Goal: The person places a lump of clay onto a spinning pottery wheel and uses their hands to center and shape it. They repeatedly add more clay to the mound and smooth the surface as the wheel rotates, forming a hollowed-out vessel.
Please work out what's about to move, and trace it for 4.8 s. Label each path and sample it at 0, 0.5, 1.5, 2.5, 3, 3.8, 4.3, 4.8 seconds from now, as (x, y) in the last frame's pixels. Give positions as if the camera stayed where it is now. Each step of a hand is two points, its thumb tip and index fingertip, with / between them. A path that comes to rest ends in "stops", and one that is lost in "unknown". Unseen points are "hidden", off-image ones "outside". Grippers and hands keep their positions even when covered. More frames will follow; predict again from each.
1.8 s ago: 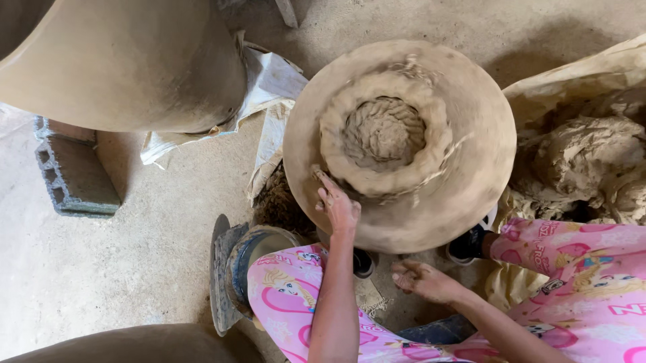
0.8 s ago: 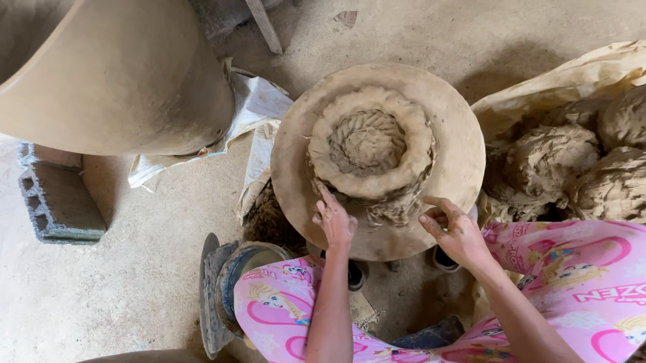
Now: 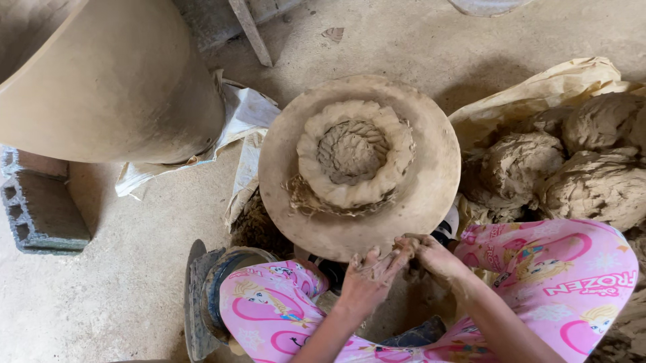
round pottery wheel: (359, 169) (360, 166) (353, 174) (354, 164) (354, 164) (354, 164) (365, 156) (362, 147)
ring-shaped clay vessel: (354, 154) (354, 154) (346, 157) (346, 150) (346, 150) (354, 159) (359, 158) (356, 172)
small wad of clay scraps: (408, 250) (420, 195) (428, 211) (594, 251) hidden hidden hidden hidden
left hand: (383, 276)/(403, 244) (354, 235)/(342, 211) (390, 256)/(408, 226) (376, 184)/(349, 169) (447, 246)/(459, 203) (313, 136)/(298, 120) (328, 123)/(325, 110) (337, 130)/(335, 109)
right hand: (404, 240)/(395, 240) (405, 192)/(417, 180) (418, 208)/(417, 204) (560, 252)/(591, 229) (541, 267)/(530, 249) (506, 195)/(509, 172) (452, 137)/(455, 147) (469, 144)/(478, 137)

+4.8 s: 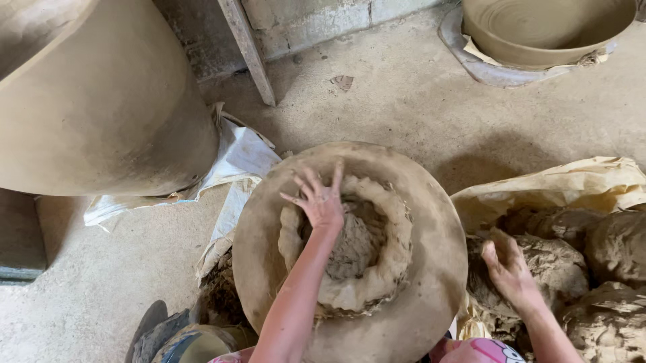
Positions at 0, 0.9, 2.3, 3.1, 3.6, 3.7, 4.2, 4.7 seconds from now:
round pottery wheel: (350, 257) (348, 255) (345, 252) (329, 262) (345, 244) (344, 250) stops
ring-shaped clay vessel: (346, 243) (341, 246) (337, 238) (336, 237) (343, 229) (343, 232) (349, 230) (345, 227)
left hand: (330, 189)/(331, 165) (339, 197)/(320, 165) (338, 193)/(322, 162) (327, 188)/(326, 168) (325, 178)/(321, 161) (332, 179)/(327, 161) (322, 239)/(321, 221) (328, 237)/(323, 223)
right hand: (486, 241)/(496, 226) (461, 251)/(471, 251) (453, 202)/(470, 191) (468, 225)/(485, 198) (430, 177)/(457, 168) (437, 186)/(453, 187) (407, 332)/(416, 337) (436, 180)/(452, 172)

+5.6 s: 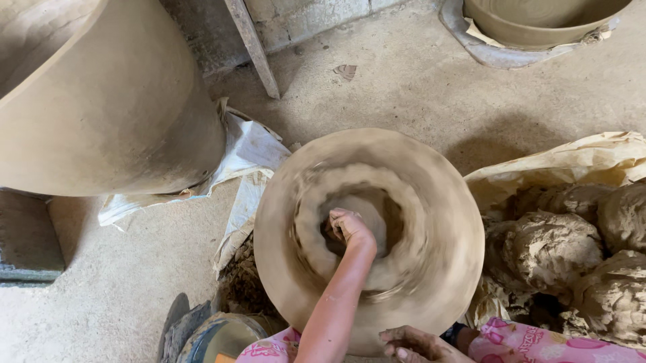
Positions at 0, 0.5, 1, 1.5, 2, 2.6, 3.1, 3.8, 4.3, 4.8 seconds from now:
round pottery wheel: (368, 242) (371, 240) (371, 240) (375, 241) (374, 234) (369, 238) (373, 243) (372, 238) (373, 239) (381, 235)
right hand: (401, 354)/(385, 344) (411, 353)/(394, 340) (421, 335)/(406, 319) (474, 170)/(474, 182) (399, 338)/(388, 346) (464, 250)/(461, 263) (404, 358)/(389, 349) (470, 192)/(475, 214) outside/(391, 353) (473, 189)/(476, 183)

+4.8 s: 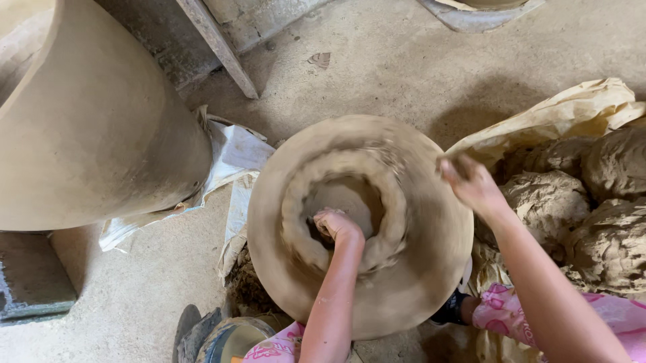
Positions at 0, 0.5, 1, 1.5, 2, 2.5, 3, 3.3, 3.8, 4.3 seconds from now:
round pottery wheel: (360, 227) (359, 236) (357, 228) (358, 228) (358, 229) (360, 233) (358, 243) (356, 240) (360, 233) (360, 232)
ring-shaped clay vessel: (344, 211) (352, 219) (346, 212) (349, 212) (344, 215) (347, 209) (350, 219) (345, 224) (347, 210) (354, 212)
left hand: (333, 230)/(325, 226) (333, 231)/(327, 224) (332, 230)/(330, 226) (332, 230)/(334, 228) (333, 230)/(336, 229) (336, 233)/(338, 221) (301, 216)/(303, 202) (312, 197)/(314, 186) (321, 207)/(313, 192) (324, 216)/(320, 202)
right hand: (442, 168)/(448, 161) (417, 310)/(425, 300) (400, 349)/(383, 339) (404, 348)/(389, 339) (401, 346)/(388, 337) (403, 342)/(386, 333) (419, 326)/(401, 305) (424, 324)/(405, 303) (422, 325)/(404, 307) (424, 328)/(407, 310)

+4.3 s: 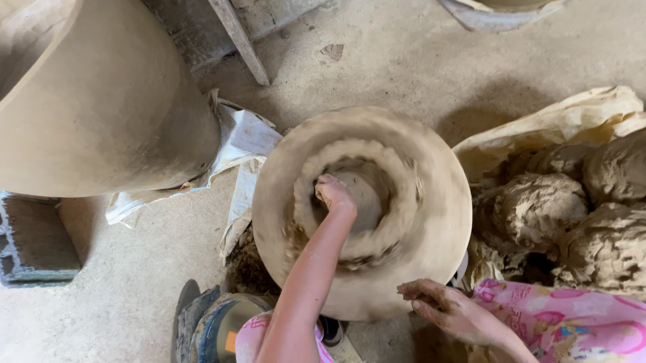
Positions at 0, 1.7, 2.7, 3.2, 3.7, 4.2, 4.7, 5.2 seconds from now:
ring-shaped clay vessel: (355, 200) (346, 199) (351, 193) (349, 198) (354, 187) (354, 196) (356, 191) (354, 197)
left hand: (327, 201)/(324, 188) (329, 203)/(325, 193) (323, 208)/(323, 203) (324, 203)/(325, 204) (323, 199)/(324, 198) (327, 198)/(331, 200) (332, 202)/(337, 204) (349, 213)/(364, 201)
right hand: (415, 305)/(400, 289) (393, 325)/(387, 312) (394, 311)/(392, 309) (445, 187)/(436, 183) (432, 257)/(452, 261) (384, 339)/(375, 331) (382, 337)/(372, 326) (378, 326)/(366, 312)

